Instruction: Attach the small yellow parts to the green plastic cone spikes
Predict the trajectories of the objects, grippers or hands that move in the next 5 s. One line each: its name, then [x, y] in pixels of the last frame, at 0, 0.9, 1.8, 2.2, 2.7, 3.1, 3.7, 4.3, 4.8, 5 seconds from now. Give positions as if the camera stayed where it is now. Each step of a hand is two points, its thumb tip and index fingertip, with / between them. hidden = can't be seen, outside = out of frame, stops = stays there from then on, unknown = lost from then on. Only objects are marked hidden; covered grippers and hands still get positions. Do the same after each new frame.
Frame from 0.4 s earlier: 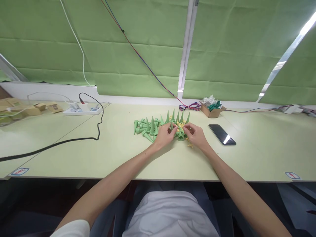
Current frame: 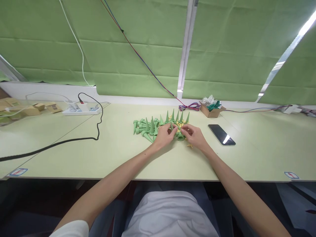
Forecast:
right hand: [181, 130]/[181, 131] [179, 133]/[178, 134] [179, 132]/[178, 132] [179, 133]/[179, 133] [179, 134]/[179, 133] [178, 134]/[179, 134] [179, 134]/[180, 137] [178, 133]/[180, 137] [178, 132]/[182, 140] [178, 135]/[179, 135]

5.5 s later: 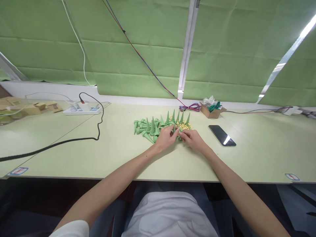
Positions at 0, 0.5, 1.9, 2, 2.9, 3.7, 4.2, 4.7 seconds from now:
green plastic cone spike: [174, 130] [174, 129] [180, 133] [179, 133] [180, 133] [180, 133] hidden hidden
left hand: [180, 129]/[178, 133] [179, 129]/[178, 132] [181, 134]/[182, 136] [181, 134]/[182, 136] [180, 134]/[179, 137] [179, 135]/[178, 139] [176, 132]/[176, 135] [177, 134]/[176, 138]
right hand: [180, 133]/[184, 142] [179, 134]/[180, 135] [183, 129]/[188, 139] [183, 129]/[188, 138] [183, 130]/[186, 136] [183, 132]/[185, 138] [178, 129]/[182, 134] [180, 129]/[185, 136]

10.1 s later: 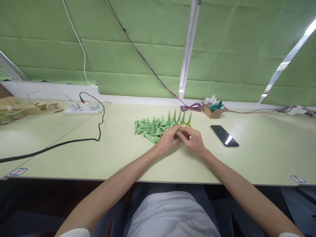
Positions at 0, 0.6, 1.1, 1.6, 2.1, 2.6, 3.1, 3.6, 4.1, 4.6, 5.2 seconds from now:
green plastic cone spike: [178, 134] [183, 131] [185, 125] [168, 117] [165, 117] [165, 118] [165, 118] [162, 118] [162, 119] [161, 118] [166, 117]
left hand: [179, 137]/[183, 134] [183, 135]/[181, 133] [187, 144]/[177, 149] [187, 143]/[177, 149] [187, 143]/[178, 150] [187, 143]/[178, 150] [187, 143]/[178, 151] [186, 144]/[178, 151] [184, 145]/[178, 151] [185, 146]/[177, 152] [175, 123]/[175, 132]
right hand: [179, 133]/[179, 134] [185, 127]/[188, 131] [184, 125]/[187, 128] [168, 112]/[167, 112] [165, 113]/[163, 115] [165, 114]/[164, 120] [164, 111]/[163, 116] [164, 118]/[163, 118] [162, 124]/[163, 120] [161, 122]/[162, 118] [179, 126]/[181, 125]

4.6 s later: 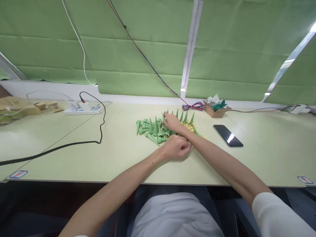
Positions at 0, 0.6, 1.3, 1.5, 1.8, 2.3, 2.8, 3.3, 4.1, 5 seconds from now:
small yellow plastic part: hidden hidden hidden hidden hidden [195, 145] [192, 147] [190, 145] [182, 127] [181, 128]
left hand: [188, 147]/[180, 152] [179, 122]/[178, 132] [183, 124]/[176, 128] [183, 126]/[177, 130] [184, 129]/[178, 132] [184, 130]/[177, 132] [186, 128]/[177, 134] [185, 127]/[177, 133] [182, 125]/[174, 130] [182, 125]/[175, 130]
right hand: [163, 122]/[164, 118] [182, 126]/[184, 125] [185, 124]/[184, 124] [189, 123]/[189, 126] [191, 132]/[195, 135] [196, 149]/[197, 146] [191, 147]/[192, 147] [190, 151]/[191, 149] [182, 130]/[184, 132] [181, 130]/[183, 133]

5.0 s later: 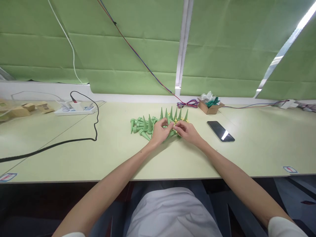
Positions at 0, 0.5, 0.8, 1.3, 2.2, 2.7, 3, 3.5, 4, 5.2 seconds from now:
green plastic cone spike: [169, 122] [170, 122] [170, 122] [171, 122] [173, 126] [170, 124] [172, 126] [171, 125] [174, 128] [180, 134]
left hand: [175, 122]/[168, 128] [176, 123]/[171, 127] [176, 123]/[170, 128] [178, 123]/[172, 128] [180, 131]/[176, 128] [178, 128]/[174, 125] [177, 130]/[175, 130] [175, 128]/[174, 129] [175, 133]/[180, 127] [180, 125]/[174, 132]
right hand: [174, 127]/[177, 131] [175, 125]/[178, 130] [175, 124]/[177, 128] [176, 123]/[179, 127] [178, 121]/[179, 127] [176, 123]/[179, 128] [176, 124]/[181, 130] [176, 123]/[182, 131] [179, 123]/[184, 131] [180, 120]/[183, 128]

